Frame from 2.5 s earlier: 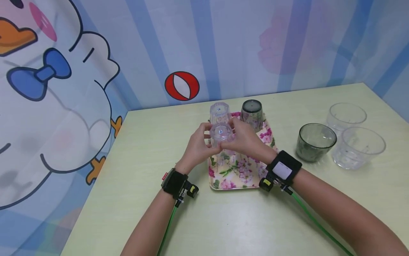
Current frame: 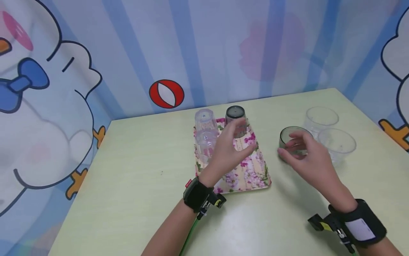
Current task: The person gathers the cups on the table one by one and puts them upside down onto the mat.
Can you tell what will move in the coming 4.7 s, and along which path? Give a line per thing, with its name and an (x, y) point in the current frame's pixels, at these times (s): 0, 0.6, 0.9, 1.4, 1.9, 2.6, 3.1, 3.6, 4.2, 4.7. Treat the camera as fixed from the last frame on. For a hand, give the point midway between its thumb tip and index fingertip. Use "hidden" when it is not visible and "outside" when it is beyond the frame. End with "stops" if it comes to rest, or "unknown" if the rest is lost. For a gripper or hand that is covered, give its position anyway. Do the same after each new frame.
dark green glass cup: (294, 143) (294, 143) (294, 143) (295, 143) (294, 143) (290, 142) (284, 141) (280, 138) (274, 138) (266, 138)
left hand: (247, 132) (267, 135) (273, 139) (279, 139) (280, 139) (276, 139) (270, 139) (266, 137) (260, 137) (252, 137)
right hand: (277, 143) (298, 148) (299, 147) (293, 143) (293, 142) (290, 142) (284, 142) (280, 140) (274, 140) (266, 140)

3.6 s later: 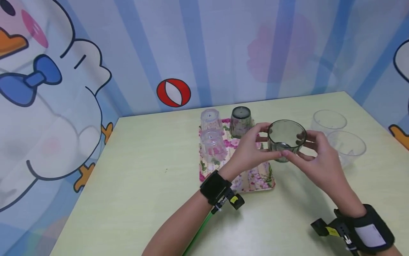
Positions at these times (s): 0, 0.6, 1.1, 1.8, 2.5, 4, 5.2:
dark green glass cup: (286, 140) (279, 140) (271, 139) (262, 138) (251, 138) (248, 135) (250, 132)
left hand: (272, 138) (265, 138) (257, 137) (249, 138) (240, 138) stops
right hand: (286, 142) (279, 141) (271, 141) (264, 136) (252, 137) (251, 134) (255, 133)

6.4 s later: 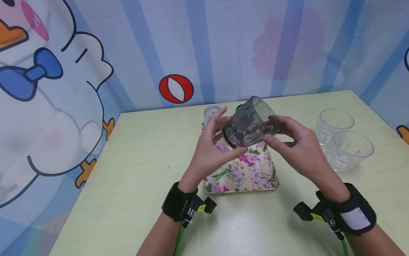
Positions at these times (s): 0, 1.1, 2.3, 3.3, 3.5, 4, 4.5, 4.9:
dark green glass cup: (250, 124) (248, 123) (245, 123) (247, 126) (248, 126) (247, 126) (243, 129) (240, 130)
right hand: (261, 127) (259, 127) (238, 137) (235, 141) (235, 140) (235, 137) stops

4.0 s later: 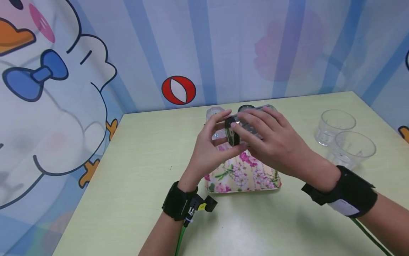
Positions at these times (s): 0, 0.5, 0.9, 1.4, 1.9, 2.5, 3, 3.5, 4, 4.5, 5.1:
dark green glass cup: (249, 127) (245, 129) (242, 130) (241, 132) (241, 132) (243, 132) stops
left hand: (234, 129) (233, 128) (231, 127) (231, 126) (231, 127) (233, 126) (228, 122) (227, 125) (233, 130) stops
right hand: (238, 137) (236, 136) (236, 135) (236, 134) (237, 132) (239, 131) (240, 129) (243, 128) (246, 128) stops

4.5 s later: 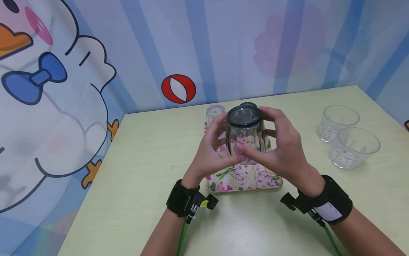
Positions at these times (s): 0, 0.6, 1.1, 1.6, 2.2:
dark green glass cup: (245, 133) (245, 132) (247, 130) (253, 125) (256, 126)
left hand: (234, 131) (235, 129) (239, 132) (245, 123) (249, 124)
right hand: (246, 127) (246, 126) (249, 123) (255, 117) (257, 118)

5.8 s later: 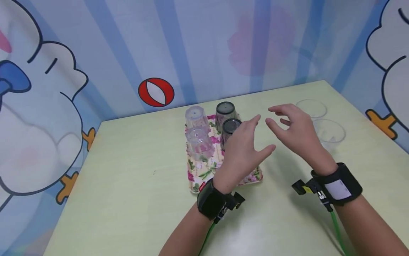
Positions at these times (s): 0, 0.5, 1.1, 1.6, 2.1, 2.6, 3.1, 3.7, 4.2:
left hand: (261, 131) (287, 135) (311, 135) (307, 135) stops
right hand: (262, 117) (291, 122) (322, 124) (334, 121) (332, 128) (326, 129) (326, 126) (324, 128) (322, 127)

